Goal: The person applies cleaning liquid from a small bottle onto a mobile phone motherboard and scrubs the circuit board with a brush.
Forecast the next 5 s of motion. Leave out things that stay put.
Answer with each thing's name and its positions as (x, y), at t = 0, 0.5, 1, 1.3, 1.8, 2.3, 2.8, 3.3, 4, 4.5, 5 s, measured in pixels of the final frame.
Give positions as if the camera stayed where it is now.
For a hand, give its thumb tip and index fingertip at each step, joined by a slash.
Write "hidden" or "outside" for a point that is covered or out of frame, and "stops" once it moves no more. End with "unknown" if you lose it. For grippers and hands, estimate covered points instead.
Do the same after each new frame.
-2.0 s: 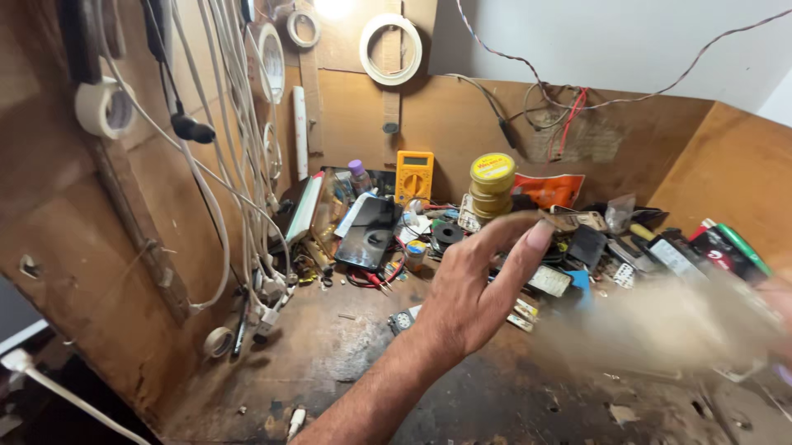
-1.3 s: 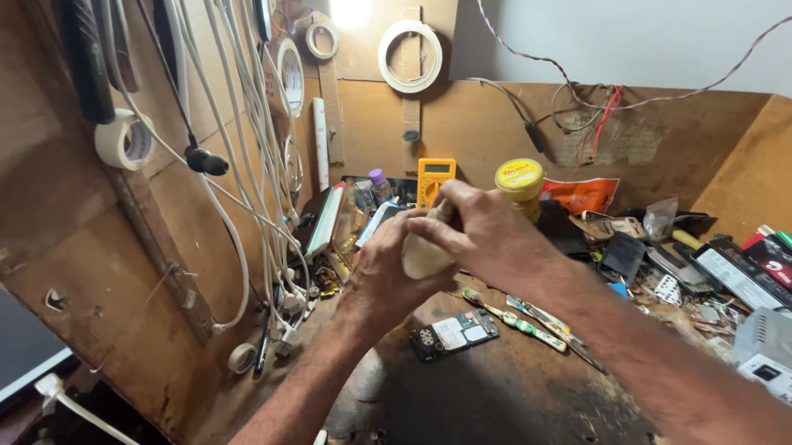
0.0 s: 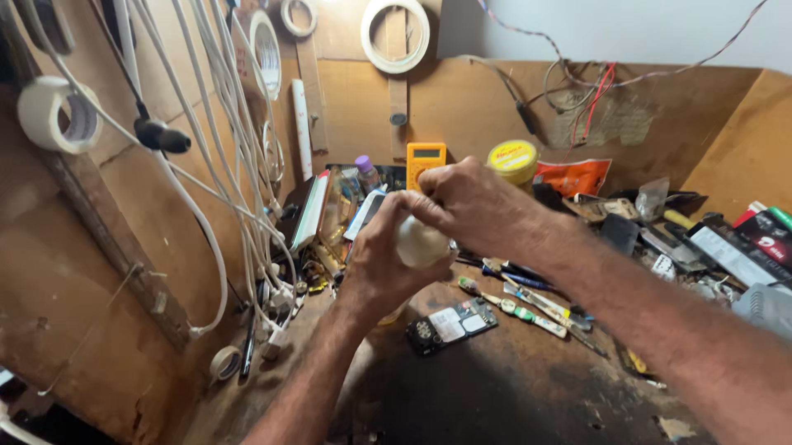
translucent plastic bottle: (418, 247) (417, 247) (407, 251) (400, 248) (402, 243) (404, 248) (407, 245) (412, 246) (403, 246) stops
spray nozzle cap: (441, 201) (437, 197) (428, 194) (413, 193) (415, 193) (416, 195) (418, 191) (428, 195) hidden hidden hidden
left hand: (452, 263)/(430, 213) (449, 264)/(419, 205) (445, 264)/(411, 217) (439, 257)/(407, 210) (439, 252)/(408, 197) (443, 254)/(410, 204) (446, 248)/(415, 204) (448, 251)/(417, 206) (445, 251)/(408, 207) (445, 251)/(406, 205) (442, 258)/(403, 206)
right hand: (402, 203)/(426, 207) (400, 205)/(442, 209) (398, 210)/(424, 226) (386, 221)/(418, 212) (398, 217)/(402, 199) (396, 216)/(410, 185) (396, 217)/(376, 166) (412, 223)/(404, 190) (630, 264)/(641, 253) (551, 315)/(561, 310) (533, 325)/(549, 322)

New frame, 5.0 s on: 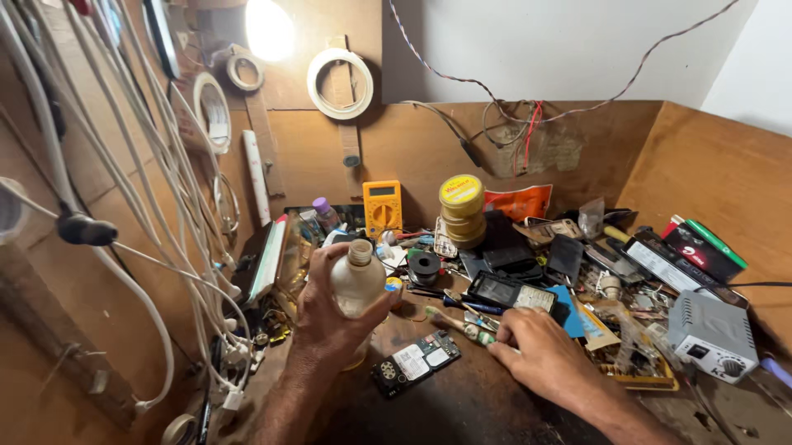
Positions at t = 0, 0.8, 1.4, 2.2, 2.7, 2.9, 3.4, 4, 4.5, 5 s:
translucent plastic bottle: (356, 289) (393, 275) (404, 273) (397, 282) (383, 286) (383, 289) (380, 291) (372, 280) (459, 295) (517, 299)
green and white toothbrush: (475, 331) (508, 260) (504, 289) (500, 283) (509, 282) (504, 286) (498, 292) (534, 258) (627, 267) (619, 235)
left hand: (395, 295)/(354, 247) (416, 319)/(406, 238) (419, 323)/(446, 239) (418, 319)/(424, 242) (417, 324)/(397, 245) (416, 324)/(392, 246) (412, 324)/(387, 248) (416, 309)/(369, 241) (513, 322)/(463, 253) (570, 327)/(514, 261)
right hand: (493, 348)/(507, 343) (551, 269)/(537, 248) (539, 302)/(518, 280) (537, 289)/(522, 269) (547, 272)/(535, 286) (536, 280)/(528, 292) (516, 289)/(527, 308) (550, 265)/(528, 276) (617, 284)/(607, 276) (587, 283)/(609, 292)

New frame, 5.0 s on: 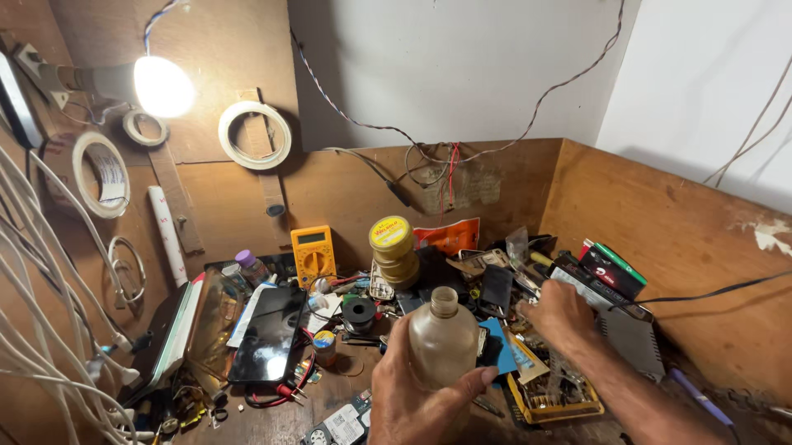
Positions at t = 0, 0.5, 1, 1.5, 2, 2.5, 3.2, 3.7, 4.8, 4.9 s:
translucent plastic bottle: (442, 349) (437, 333) (441, 326) (438, 329) (446, 326) (449, 321) (442, 315) (441, 325) (436, 337) (430, 331)
spray nozzle cap: hidden (492, 255) (512, 244) (507, 252) (502, 262) (474, 270) (450, 255) (439, 281) (436, 282) (424, 286)
green and white toothbrush: (535, 268) (519, 234) (527, 227) (553, 267) (513, 247) (473, 259) (456, 239) (445, 265) (419, 267) (429, 272)
white perforated keypad membrane: hidden (470, 264) (497, 265) (518, 330) stops
left hand: (492, 374)/(437, 307) (483, 359)/(432, 303) (487, 353)/(434, 296) (483, 357)/(432, 301) (487, 353)/(436, 294) (486, 355)/(436, 293) (481, 350)/(430, 293) (477, 353)/(425, 297) (469, 360)/(417, 309) (467, 360)/(417, 309)
right hand: (523, 309)/(544, 316) (493, 276)/(495, 260) (512, 268)/(508, 246) (542, 290)/(553, 281) (489, 292)/(486, 264) (454, 298)/(479, 279) (448, 291)/(459, 254) (423, 308)/(412, 263) (405, 321)/(417, 268) (407, 317)/(409, 278)

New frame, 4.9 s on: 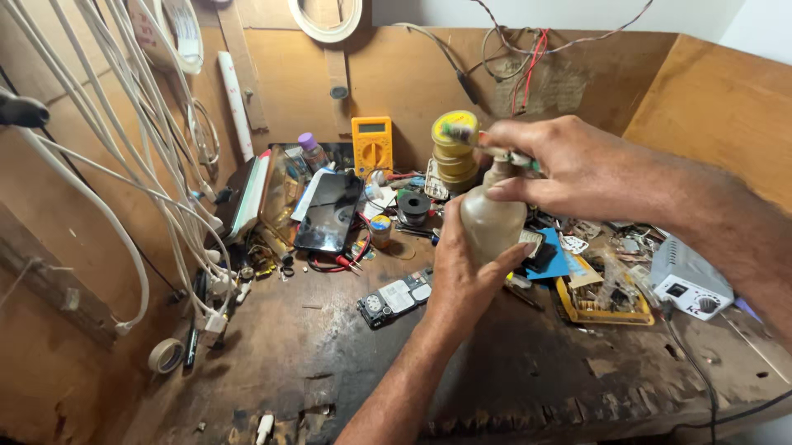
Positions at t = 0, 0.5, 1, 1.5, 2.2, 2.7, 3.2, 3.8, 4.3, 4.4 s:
translucent plastic bottle: (491, 222) (539, 190) (610, 199) (617, 201) (610, 188) stops
spray nozzle cap: (502, 167) (592, 118) (652, 142) (658, 140) (651, 132) stops
green and white toothbrush: (510, 153) (588, 105) (656, 126) (676, 129) (473, 290) (448, 286) (447, 288) (450, 289) (447, 281) (445, 284)
phone motherboard: (397, 297) (397, 297) (397, 297) (397, 297) (391, 279) (394, 273) stops
left hand: (531, 248)/(485, 196) (530, 250)/(460, 174) (443, 269)/(415, 223) (432, 281)/(407, 241) (410, 298)/(386, 242) (408, 304)/(385, 250) (408, 305)/(386, 255) stops
right hand: (481, 195)/(484, 161) (583, 133)/(585, 125) (641, 148)/(661, 146) (641, 154)/(692, 146) (470, 296)/(472, 287) (446, 293)/(429, 268) (454, 302)/(438, 275) (455, 305)/(441, 276) (441, 289)/(427, 268) (443, 296)/(429, 269)

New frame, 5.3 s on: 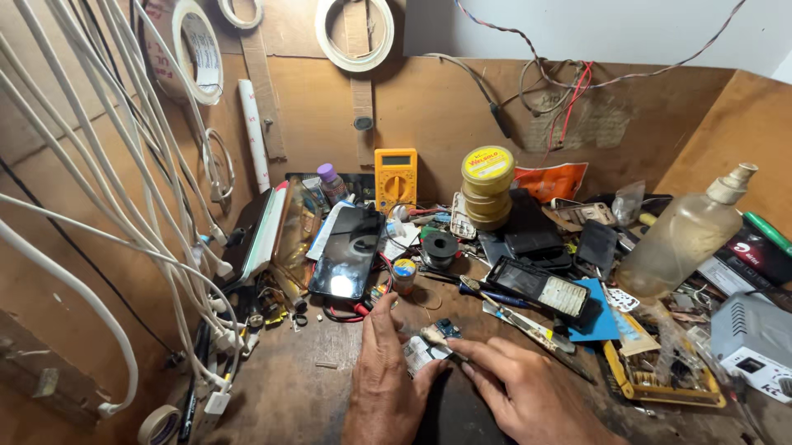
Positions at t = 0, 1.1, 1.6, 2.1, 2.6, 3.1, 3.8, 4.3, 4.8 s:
green and white toothbrush: (465, 357) (489, 345) (495, 341) (487, 359) (524, 346) (527, 361) (512, 369) (500, 357) (499, 358)
phone motherboard: (423, 350) (426, 347) (429, 347) (427, 349) (435, 341) (440, 348) stops
left hand: (439, 363)/(390, 287) (441, 367)/(394, 292) (440, 369)/(393, 293) (441, 368)/(405, 300) (424, 321)/(424, 314) (452, 373)/(432, 321) (450, 368)/(430, 327) stops
right hand: (472, 374)/(454, 342) (487, 360)/(469, 324) (490, 351)/(479, 320) (490, 366)/(479, 338) (522, 352)/(522, 326) (527, 369)/(521, 332) (504, 374)/(489, 334) (506, 378)/(490, 340) (496, 371)/(483, 333)

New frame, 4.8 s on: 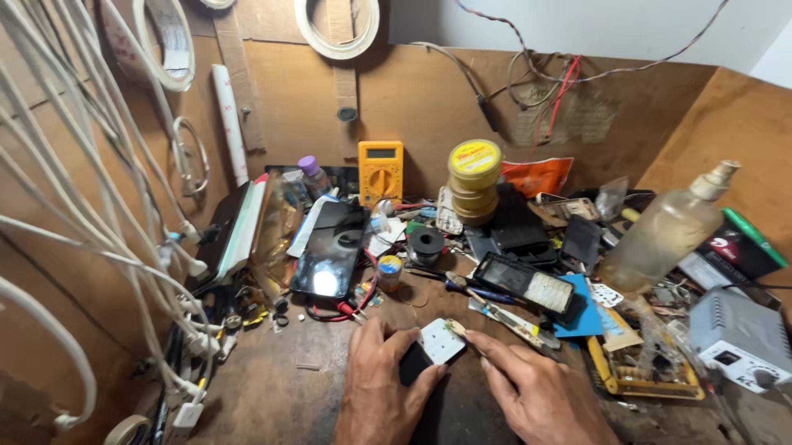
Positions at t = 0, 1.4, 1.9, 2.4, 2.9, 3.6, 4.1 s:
green and white toothbrush: (488, 358) (504, 367) (510, 360) (508, 355) (520, 373) (512, 379) (508, 363)
right hand: (484, 372)/(471, 333) (500, 375)/(490, 332) (506, 371)/(499, 332) (503, 367)/(496, 332) (509, 383)/(500, 344) (497, 380)/(489, 340) (500, 372)/(495, 337)

